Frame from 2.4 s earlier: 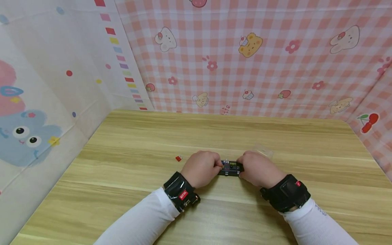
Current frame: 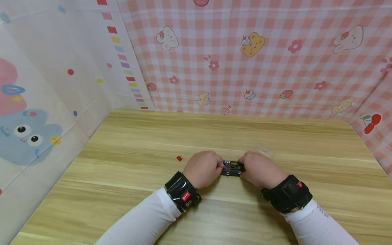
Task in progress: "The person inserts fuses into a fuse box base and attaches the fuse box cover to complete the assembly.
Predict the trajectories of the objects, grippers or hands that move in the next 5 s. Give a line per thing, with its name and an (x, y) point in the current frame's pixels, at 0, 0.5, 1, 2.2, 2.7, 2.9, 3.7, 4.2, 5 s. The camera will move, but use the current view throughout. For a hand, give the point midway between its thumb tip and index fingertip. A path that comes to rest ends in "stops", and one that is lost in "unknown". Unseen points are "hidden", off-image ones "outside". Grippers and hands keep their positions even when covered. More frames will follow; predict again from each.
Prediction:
left hand: (220, 166) (220, 166) (219, 167) (220, 167) (220, 167) (221, 167) (206, 154) (187, 148) (179, 154)

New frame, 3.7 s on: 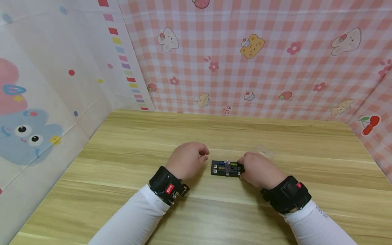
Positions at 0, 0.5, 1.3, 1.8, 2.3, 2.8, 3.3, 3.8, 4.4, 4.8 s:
red blade fuse: (179, 158) (179, 158) (179, 158) (180, 159) (180, 159) (181, 160) (181, 160) (182, 160) (184, 158) (189, 156)
left hand: (206, 154) (187, 149) (178, 155) (179, 157) (179, 158) (180, 158) (181, 159) (182, 158) (184, 154) (188, 152)

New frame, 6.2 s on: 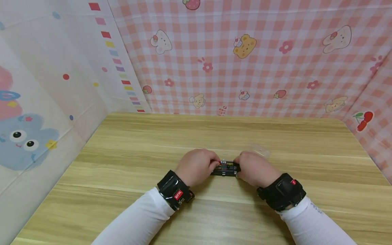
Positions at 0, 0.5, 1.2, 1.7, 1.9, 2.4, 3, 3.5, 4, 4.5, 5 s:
red blade fuse: (219, 163) (227, 164) (231, 166) stops
left hand: (218, 161) (225, 163) (229, 165) stops

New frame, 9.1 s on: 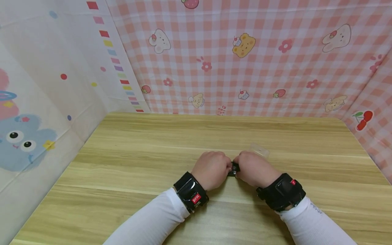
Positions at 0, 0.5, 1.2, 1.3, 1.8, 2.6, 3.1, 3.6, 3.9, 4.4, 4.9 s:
left hand: (228, 168) (228, 167) (220, 164) (217, 163) (209, 165) stops
right hand: (234, 171) (234, 171) (234, 171) (234, 171) (233, 171) (232, 171) (232, 170) (239, 152) (249, 145) (254, 147) (253, 147)

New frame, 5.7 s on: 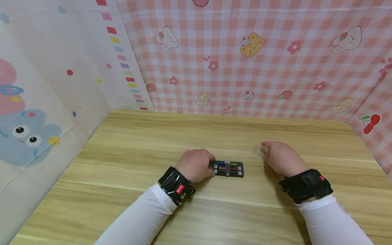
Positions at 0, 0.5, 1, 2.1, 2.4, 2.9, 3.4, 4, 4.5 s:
clear plastic fuse box cover: (262, 152) (260, 150) (256, 148) (247, 148) (244, 148) (234, 155) (227, 165) stops
right hand: (260, 149) (260, 147) (256, 144) (244, 146) (241, 147) (232, 155) (227, 162) stops

